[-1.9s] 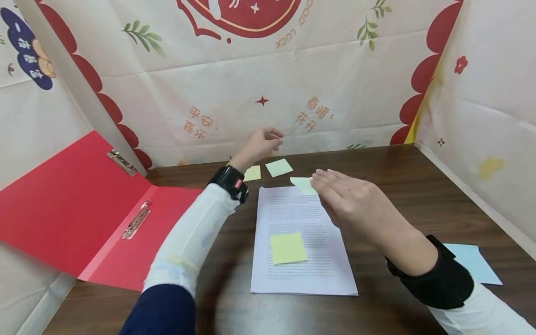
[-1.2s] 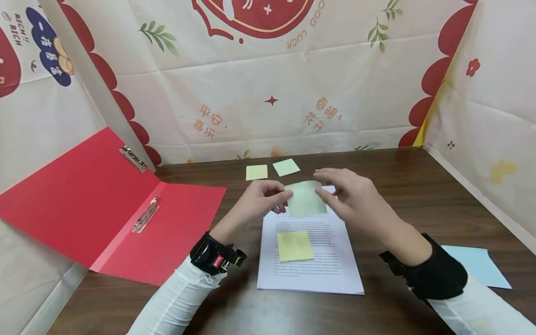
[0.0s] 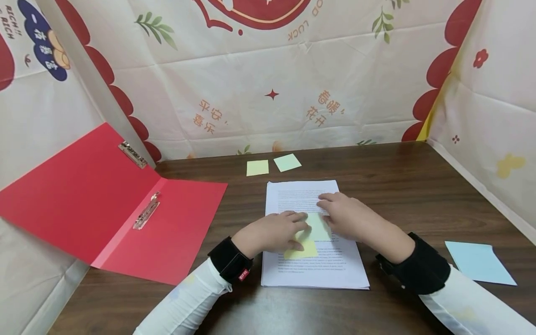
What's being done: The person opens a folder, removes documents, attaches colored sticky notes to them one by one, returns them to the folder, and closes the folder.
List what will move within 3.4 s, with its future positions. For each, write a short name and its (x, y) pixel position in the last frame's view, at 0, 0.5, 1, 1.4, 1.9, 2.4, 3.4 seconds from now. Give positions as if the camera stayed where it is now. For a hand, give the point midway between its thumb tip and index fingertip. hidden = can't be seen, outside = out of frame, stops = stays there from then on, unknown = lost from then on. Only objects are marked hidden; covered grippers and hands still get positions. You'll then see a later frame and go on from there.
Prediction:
left hand: (315, 239) (315, 240) (317, 240) (334, 280) (307, 219) (215, 159) (251, 161)
right hand: (328, 216) (327, 233) (334, 232) (345, 212) (363, 200) (356, 213) (366, 205)

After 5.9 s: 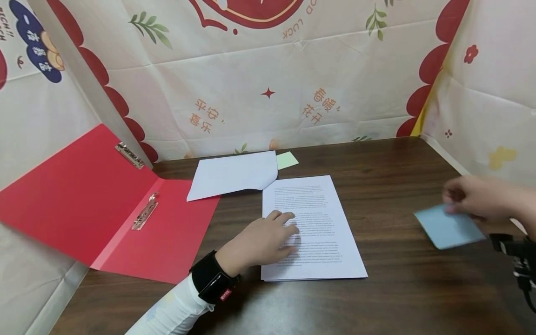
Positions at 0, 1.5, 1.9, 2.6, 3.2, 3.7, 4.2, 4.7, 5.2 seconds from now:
blue sticky note pad: hidden (307, 201) (302, 216) (279, 193) (275, 190) (280, 195) (290, 146) (312, 151) (315, 157)
single blue sticky note: hidden hidden (295, 200) (313, 198) (302, 231) stops
left hand: (308, 240) (311, 198) (310, 201) (289, 184) (283, 179) (287, 184) (275, 169) (273, 170) (270, 170)

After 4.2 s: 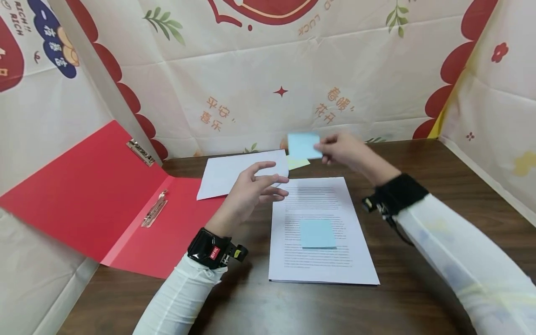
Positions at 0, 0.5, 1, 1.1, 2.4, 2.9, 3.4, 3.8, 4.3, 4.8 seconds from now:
stapled printed document: (318, 228) (318, 228) (318, 228) (318, 228) (316, 231) (318, 231) (317, 232) (321, 233) (322, 237) (323, 238)
green sticky note: hidden hidden hidden hidden hidden hidden hidden (320, 205) (324, 228) (325, 232)
blue sticky note pad: (305, 146) (326, 152) (329, 158) stops
left hand: (287, 170) (285, 171) (282, 170) (276, 168) (230, 166) (226, 152) (276, 152) (344, 220) (350, 259) (281, 199)
right hand: (323, 151) (344, 155) (348, 156) (347, 146) (337, 255) (338, 254) (339, 226) (356, 194) (361, 214) (363, 215)

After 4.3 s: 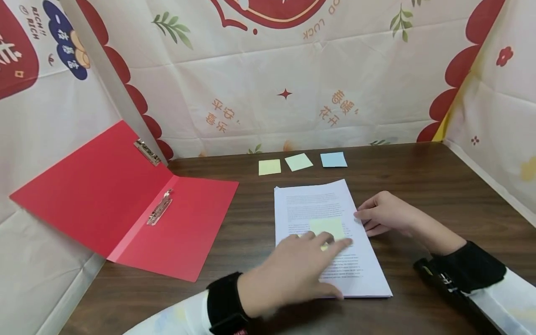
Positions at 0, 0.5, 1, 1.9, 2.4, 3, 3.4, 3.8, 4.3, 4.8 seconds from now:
red folder: (137, 211) (137, 211) (137, 211) (137, 211) (137, 211) (137, 211) (152, 219) (191, 243) (257, 254) (286, 252)
stapled printed document: (325, 238) (325, 239) (323, 243) (312, 168) (313, 187) (322, 188) (330, 186) (338, 180) (339, 187) (351, 236)
green sticky note: (327, 229) (328, 233) (326, 236) (321, 184) (321, 192) (328, 185) (335, 183) (343, 176) (343, 182) (356, 227)
left hand: (352, 260) (284, 200) (287, 206) (288, 155) (288, 160) (197, 206) (209, 223) (243, 232) (279, 233) (295, 230)
right hand: (363, 216) (366, 217) (363, 223) (358, 174) (355, 181) (363, 180) (370, 176) (377, 171) (378, 179) (385, 219)

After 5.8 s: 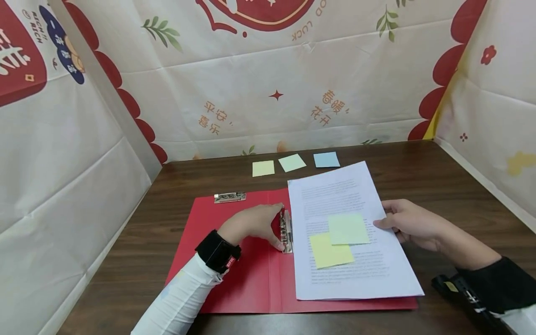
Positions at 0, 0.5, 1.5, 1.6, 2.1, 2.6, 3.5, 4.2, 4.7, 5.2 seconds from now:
stapled printed document: (344, 233) (342, 236) (337, 248) (337, 248) (336, 241) (336, 241) (339, 249) stops
green sticky note: (348, 229) (347, 230) (343, 240) (342, 239) (339, 233) (340, 233) (342, 240) stops
right hand: (375, 218) (373, 221) (376, 223) (365, 228) (346, 246) (344, 233) (349, 245) (350, 246) unknown

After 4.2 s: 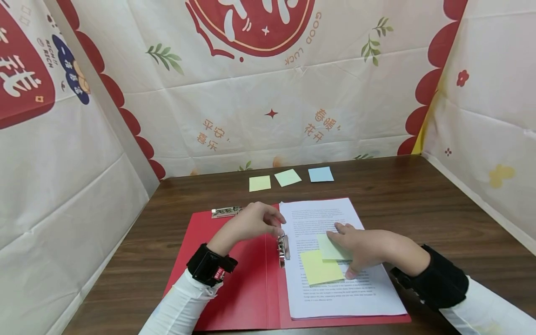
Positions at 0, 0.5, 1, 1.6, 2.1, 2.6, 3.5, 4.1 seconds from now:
red folder: (275, 264) (275, 264) (275, 264) (275, 264) (275, 264) (275, 264) (259, 255) hidden
left hand: (292, 228) (282, 250) (283, 258) (284, 261) (267, 251) (195, 246) (207, 197) unknown

